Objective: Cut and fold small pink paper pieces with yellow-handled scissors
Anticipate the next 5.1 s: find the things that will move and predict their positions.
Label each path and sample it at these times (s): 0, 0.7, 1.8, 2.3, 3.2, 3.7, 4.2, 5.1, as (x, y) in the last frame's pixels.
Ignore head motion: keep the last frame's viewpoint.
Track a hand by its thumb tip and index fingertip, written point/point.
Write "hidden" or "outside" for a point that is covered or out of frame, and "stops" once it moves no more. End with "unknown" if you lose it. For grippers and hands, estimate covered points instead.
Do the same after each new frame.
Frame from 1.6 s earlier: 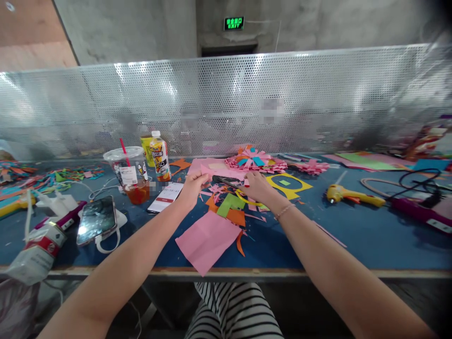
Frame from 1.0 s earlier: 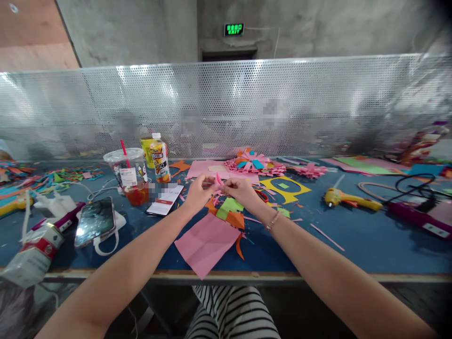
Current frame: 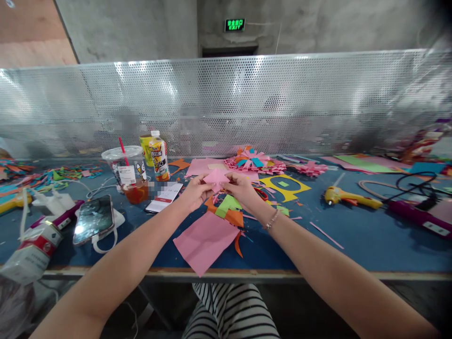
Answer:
left hand: (218, 185)/(216, 174) (213, 179)/(212, 177) (212, 185)/(210, 180) (218, 186)/(217, 183) (216, 183)/(212, 182) (213, 181)/(211, 178) (208, 182)/(211, 177) (216, 178)/(216, 174)

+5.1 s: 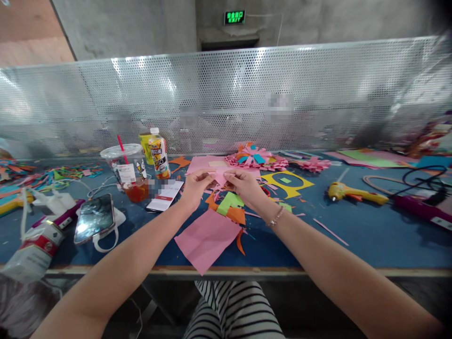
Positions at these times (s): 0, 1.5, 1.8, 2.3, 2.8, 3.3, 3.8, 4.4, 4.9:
small pink paper piece: (220, 178) (220, 176) (220, 178) (225, 182) (226, 184) (225, 183) (228, 182) (225, 185) (222, 189)
left hand: (217, 175)/(217, 172) (212, 171)/(212, 173) (213, 171)/(215, 176) (224, 180)/(222, 182) (224, 182)/(222, 184) (224, 182)/(222, 183) (224, 182)/(220, 186) (226, 184)/(220, 190) (227, 188)/(221, 190)
right hand: (224, 175)/(224, 178) (225, 173)/(225, 174) (226, 174)/(225, 176) (226, 175)/(229, 182) (228, 173)/(232, 184) (228, 172)/(228, 178) (230, 170)/(230, 175) (224, 176)/(224, 184) (221, 177)/(229, 190)

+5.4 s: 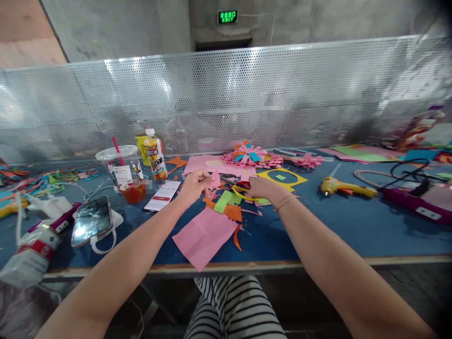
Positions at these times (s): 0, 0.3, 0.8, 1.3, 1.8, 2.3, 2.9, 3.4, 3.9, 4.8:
small pink paper piece: (214, 179) (210, 176) (205, 171) (207, 176) (216, 187) (215, 190) (223, 184) (223, 183) (221, 183) (221, 192)
yellow and red handled scissors: (239, 186) (238, 186) (241, 178) (230, 171) (235, 170) (237, 167) (244, 162) (243, 164) (233, 171) (235, 167)
left hand: (216, 178)/(210, 181) (211, 174)/(208, 178) (205, 169)/(202, 173) (211, 175)/(209, 175) (219, 187)/(217, 188) (223, 185)/(217, 188) (221, 187)/(221, 187) (220, 191)/(218, 186) (221, 189)/(220, 187) (223, 188)/(219, 191)
right hand: (249, 194)/(251, 188) (245, 192)/(247, 187) (248, 186)/(249, 186) (217, 181)/(227, 181) (216, 181)/(228, 175) (218, 178)/(230, 175) (227, 169)/(236, 169) (225, 171)/(232, 172) (213, 182)/(228, 179) (219, 176)/(227, 176)

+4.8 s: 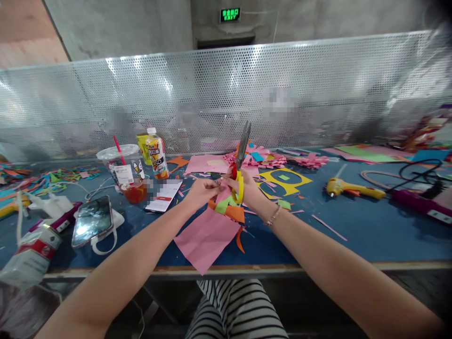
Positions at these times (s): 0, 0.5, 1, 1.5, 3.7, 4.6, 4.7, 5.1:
small pink paper piece: (223, 192) (212, 178) (201, 165) (203, 167) (199, 170) (210, 175) (211, 175) (217, 173)
yellow and red handled scissors: (238, 167) (228, 178) (224, 181) (223, 181) (221, 181) (229, 174) (230, 171) (231, 169)
right hand: (221, 176)/(230, 176) (218, 183)/(227, 187) (215, 186)/(223, 191) (217, 186)/(224, 194) (215, 183)/(226, 199) (220, 174)/(230, 188) (222, 170)/(231, 185) (222, 170)/(228, 181)

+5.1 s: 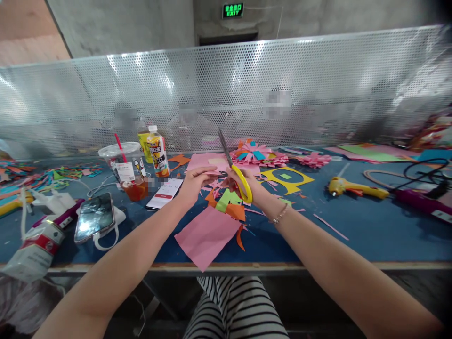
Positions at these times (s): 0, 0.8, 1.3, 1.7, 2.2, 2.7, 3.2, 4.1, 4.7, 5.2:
small pink paper piece: (218, 171) (216, 171) (221, 169) (219, 170) (196, 160) (186, 159) (192, 157) stops
yellow and red handled scissors: (232, 168) (230, 169) (243, 163) (239, 166) (225, 176) (222, 180) stops
left hand: (212, 175)/(216, 170) (208, 173)/(212, 170) (218, 176)/(212, 171) (226, 183)/(218, 184) (209, 167)/(203, 167) (200, 161)/(201, 164) (202, 163)/(205, 170) stops
right hand: (223, 168)/(228, 179) (221, 172)/(225, 179) (223, 173)/(237, 173) (222, 175)/(234, 173) (216, 182)/(224, 184) (215, 184)/(221, 188) (215, 183)/(222, 196) (215, 181)/(224, 198) stops

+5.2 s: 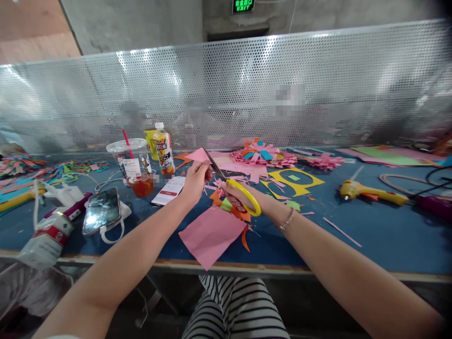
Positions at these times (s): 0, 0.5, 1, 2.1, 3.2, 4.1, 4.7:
small pink paper piece: (198, 155) (197, 157) (201, 159) (201, 159) (204, 161) stops
left hand: (210, 160)/(210, 169) (210, 161)/(210, 168) (213, 166)/(213, 171) (212, 164)/(213, 173) (216, 166)/(218, 178) (218, 169)/(218, 179) (214, 166)/(218, 176)
right hand: (223, 182)/(233, 198) (222, 180)/(229, 197) (223, 178)/(231, 197) (222, 179)/(226, 198) (226, 174)/(228, 200) stops

